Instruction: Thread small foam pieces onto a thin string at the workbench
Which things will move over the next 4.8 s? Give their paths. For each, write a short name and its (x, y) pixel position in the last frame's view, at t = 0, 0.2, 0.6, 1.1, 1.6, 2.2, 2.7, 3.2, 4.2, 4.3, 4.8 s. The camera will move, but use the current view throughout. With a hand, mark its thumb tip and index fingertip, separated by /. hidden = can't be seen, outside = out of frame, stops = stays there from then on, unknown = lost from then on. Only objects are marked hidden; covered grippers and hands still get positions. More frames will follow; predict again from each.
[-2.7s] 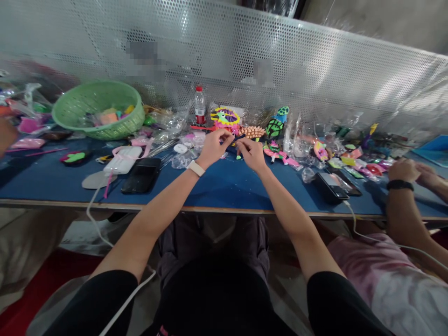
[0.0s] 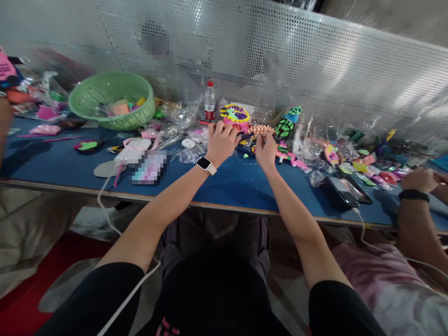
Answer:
thin pale string: (246, 162) (247, 163) (241, 170) (241, 168) (242, 167) (241, 168) (240, 168) (239, 168) (237, 166) (235, 168) (241, 166)
left hand: (243, 138)/(239, 136) (244, 142)/(249, 141) (239, 141)/(246, 137) (240, 143)/(244, 142) (242, 144)/(244, 147) (242, 147)/(243, 144) (245, 138)/(242, 142) (244, 139)/(239, 144) (232, 124)/(237, 133) (230, 120)/(234, 134) (237, 130)/(227, 143)
right hand: (256, 133)/(256, 139) (259, 132)/(257, 140) (243, 138)/(244, 144) (246, 143)/(245, 145) (245, 143)/(244, 145) (245, 141)/(244, 144) (246, 141)/(244, 143) (242, 143)/(240, 146) (242, 143)/(242, 145) (241, 143)/(241, 145) (250, 135)/(251, 142)

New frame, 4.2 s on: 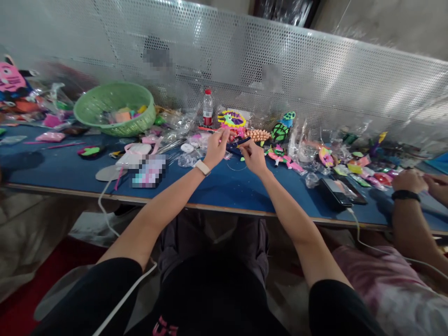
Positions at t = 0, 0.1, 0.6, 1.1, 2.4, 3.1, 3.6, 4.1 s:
left hand: (229, 129)/(234, 138) (227, 126)/(231, 139) (234, 135)/(225, 148) (239, 146)/(243, 145) (245, 151)/(246, 145) (234, 130)/(238, 129) (233, 133)/(238, 134) (242, 147)/(246, 144)
right hand: (239, 147)/(239, 149) (238, 147)/(238, 149) (246, 139)/(248, 146) (240, 142)/(243, 148) (243, 143)/(246, 149) (239, 144)/(242, 150) (247, 140)/(248, 144) (252, 136)/(251, 144)

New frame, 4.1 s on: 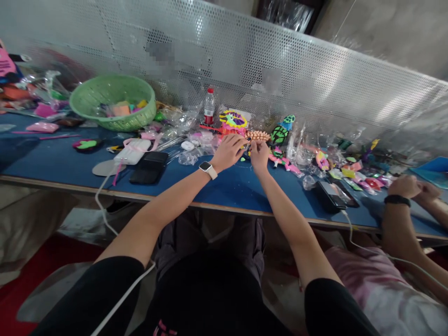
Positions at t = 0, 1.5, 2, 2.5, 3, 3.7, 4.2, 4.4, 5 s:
left hand: (243, 147)/(246, 144) (242, 149)/(237, 147) (237, 135)/(237, 146) (235, 139)/(238, 134) (238, 142)/(245, 138) (240, 147)/(242, 149) (244, 151)/(237, 158) (242, 151)/(240, 154) (245, 143)/(238, 151)
right hand: (253, 137)/(251, 145) (241, 142)/(242, 146) (241, 141)/(241, 145) (253, 136)/(252, 143) (245, 139)/(243, 145) (242, 141)/(243, 147) (239, 146)/(241, 149) (242, 142)/(243, 146) (243, 143)/(243, 147)

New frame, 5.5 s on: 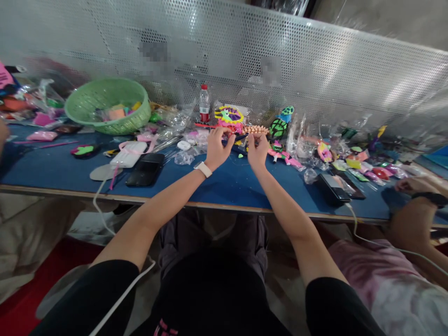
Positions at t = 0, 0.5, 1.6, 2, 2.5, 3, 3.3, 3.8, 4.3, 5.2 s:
thin pale string: (239, 163) (236, 164) (235, 170) (236, 169) (236, 169) (246, 162) (245, 163) (237, 170) (239, 172) (241, 177)
left hand: (235, 134)/(233, 135) (237, 140)/(240, 138) (238, 146)/(237, 145) (241, 135)/(235, 146) (236, 130)/(235, 145) (233, 132)/(237, 138) (234, 140)/(232, 136) (236, 144)/(245, 138) (235, 144)/(241, 140) (238, 150)/(240, 152)
right hand: (249, 132)/(248, 140) (239, 137)/(241, 143) (238, 137)/(241, 144) (241, 136)/(244, 142) (239, 138)/(243, 143) (254, 132)/(252, 139) (255, 134)/(253, 141) (237, 137)/(241, 147) (235, 139)/(242, 148) (237, 147)/(241, 151)

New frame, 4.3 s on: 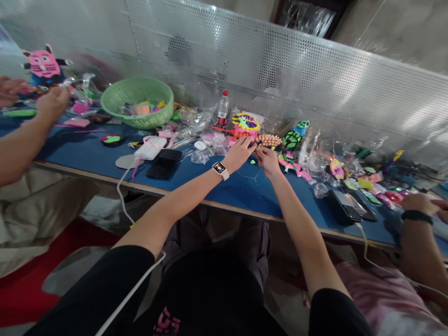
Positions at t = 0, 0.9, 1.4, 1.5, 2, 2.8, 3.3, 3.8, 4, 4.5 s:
left hand: (249, 149)/(256, 146) (252, 155)/(253, 157) (250, 156)/(251, 158) (251, 156)/(252, 157) (250, 156)/(251, 157) (254, 155)/(251, 153) (251, 159)/(250, 153) (254, 149)/(249, 155) (254, 146)/(249, 154) (253, 153)/(255, 151)
right hand: (251, 145)/(256, 154) (252, 152)/(254, 157) (250, 152)/(254, 158) (250, 152)/(254, 158) (249, 154)/(253, 157) (251, 149)/(253, 153) stops

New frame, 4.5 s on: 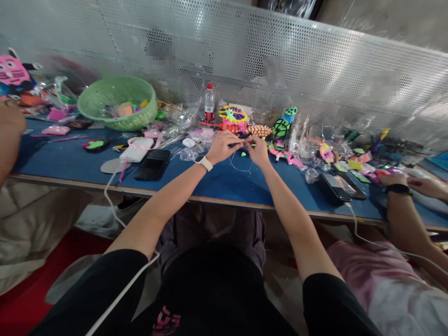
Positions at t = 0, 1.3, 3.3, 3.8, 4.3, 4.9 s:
left hand: (243, 146)/(244, 144) (239, 141)/(243, 142) (237, 133)/(234, 141) (238, 141)/(241, 141) (241, 143)/(242, 139) (241, 147)/(238, 144)

